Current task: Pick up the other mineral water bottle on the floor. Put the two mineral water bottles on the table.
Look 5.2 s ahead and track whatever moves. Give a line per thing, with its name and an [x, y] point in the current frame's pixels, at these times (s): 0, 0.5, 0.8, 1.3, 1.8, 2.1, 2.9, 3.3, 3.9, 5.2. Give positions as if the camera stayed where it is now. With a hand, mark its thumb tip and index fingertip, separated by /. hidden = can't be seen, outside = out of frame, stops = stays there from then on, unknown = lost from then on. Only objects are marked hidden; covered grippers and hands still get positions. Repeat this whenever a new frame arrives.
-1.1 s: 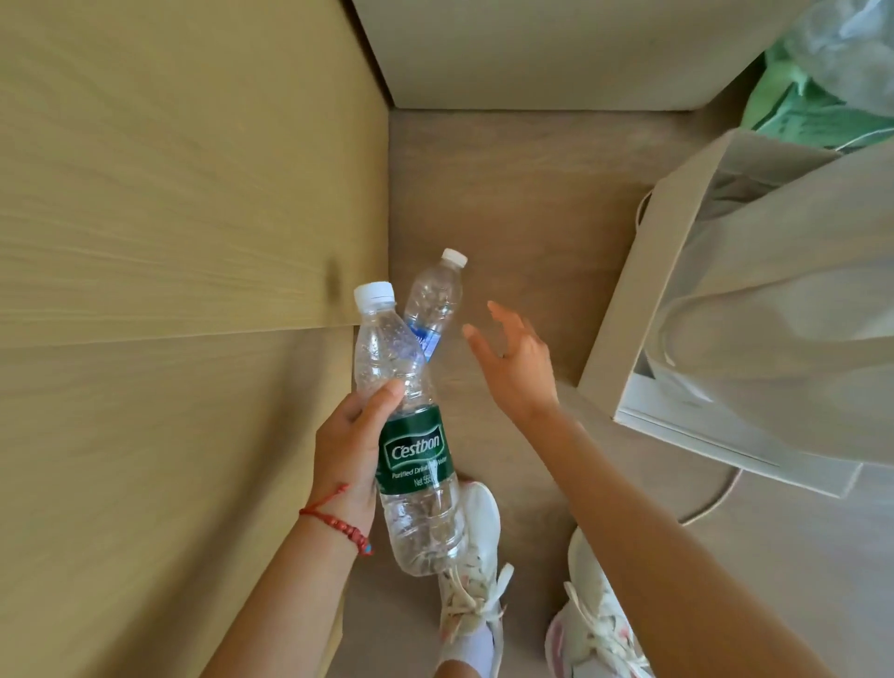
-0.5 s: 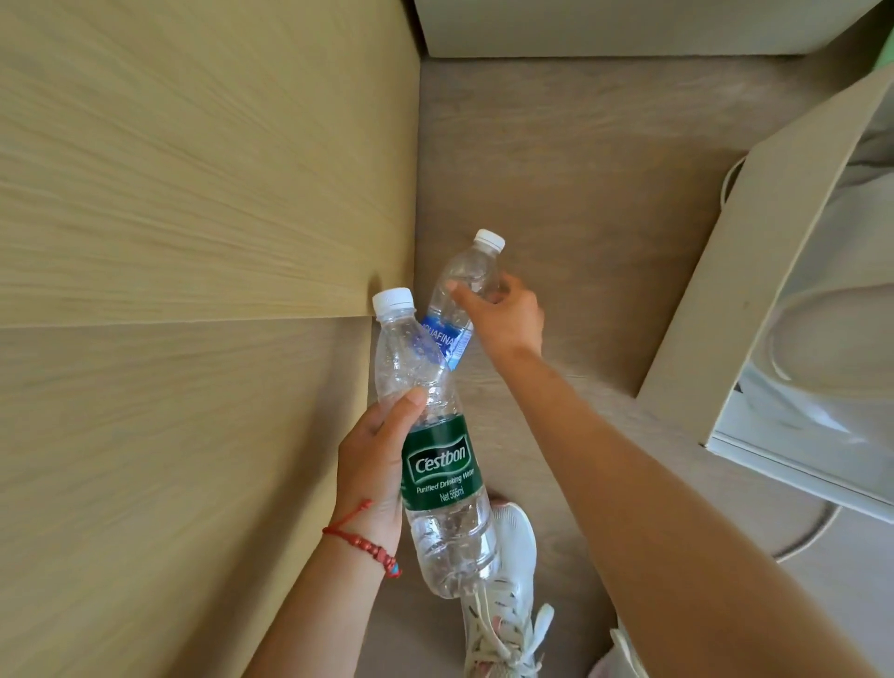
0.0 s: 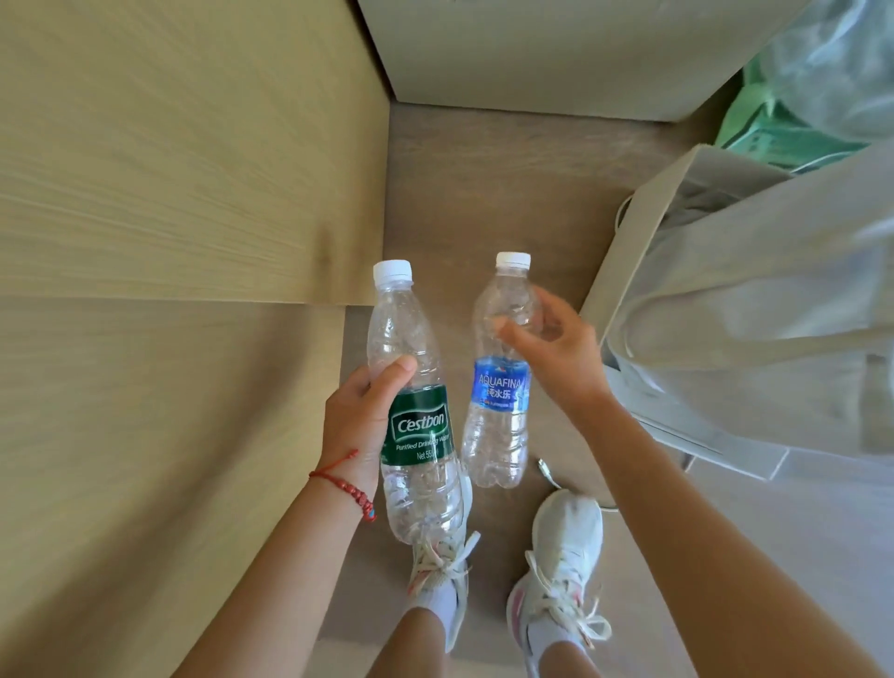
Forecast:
green-label C'estbon water bottle: [415, 414] [485, 636] hidden hidden hidden hidden hidden hidden hidden hidden
blue-label Aquafina water bottle: [501, 375] outside hidden hidden hidden hidden hidden hidden hidden hidden
left hand: [424, 363]/[406, 381] [538, 534]/[465, 490] unknown
right hand: [493, 323]/[506, 301] outside unknown

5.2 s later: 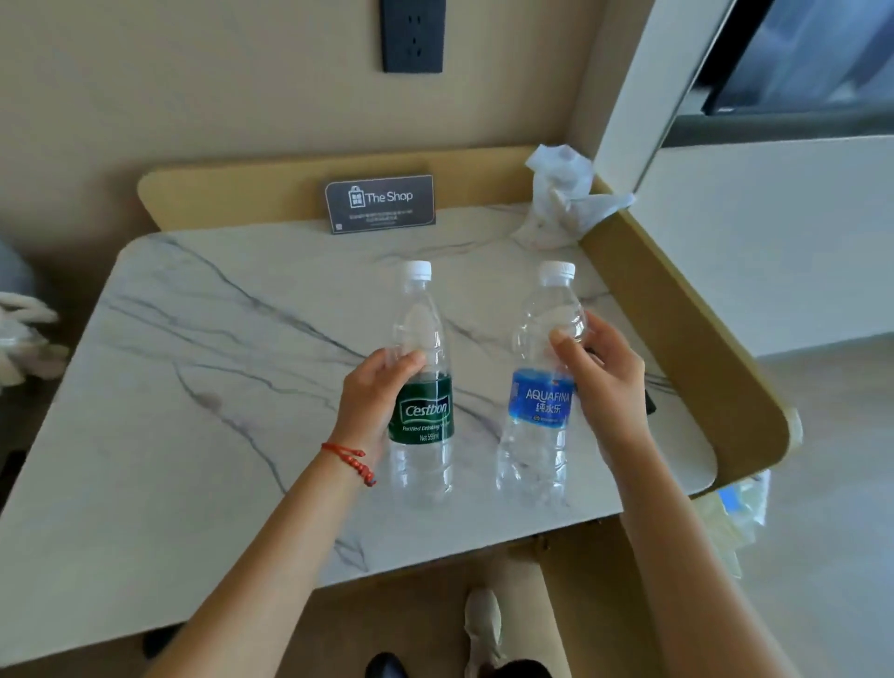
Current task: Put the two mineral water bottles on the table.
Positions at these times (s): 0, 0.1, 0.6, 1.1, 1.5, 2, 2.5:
green-label C'estbon water bottle: [420, 394] [445, 362] [492, 274] [494, 271] [489, 279] [514, 240] [533, 225]
blue-label Aquafina water bottle: [542, 387] [560, 355] [580, 260] [587, 263] [583, 268] [589, 240] [591, 223]
left hand: [430, 356]/[423, 363] [456, 330]/[447, 329] [506, 281]/[486, 249] [508, 287]/[484, 250] [508, 312]/[486, 273] [529, 273]/[506, 241] [545, 258]/[523, 227]
right hand: [550, 332]/[562, 308] [571, 307]/[586, 282] [575, 258]/[607, 217] [574, 278]/[622, 231] [559, 302]/[602, 251] [566, 272]/[592, 241] [570, 254]/[597, 226]

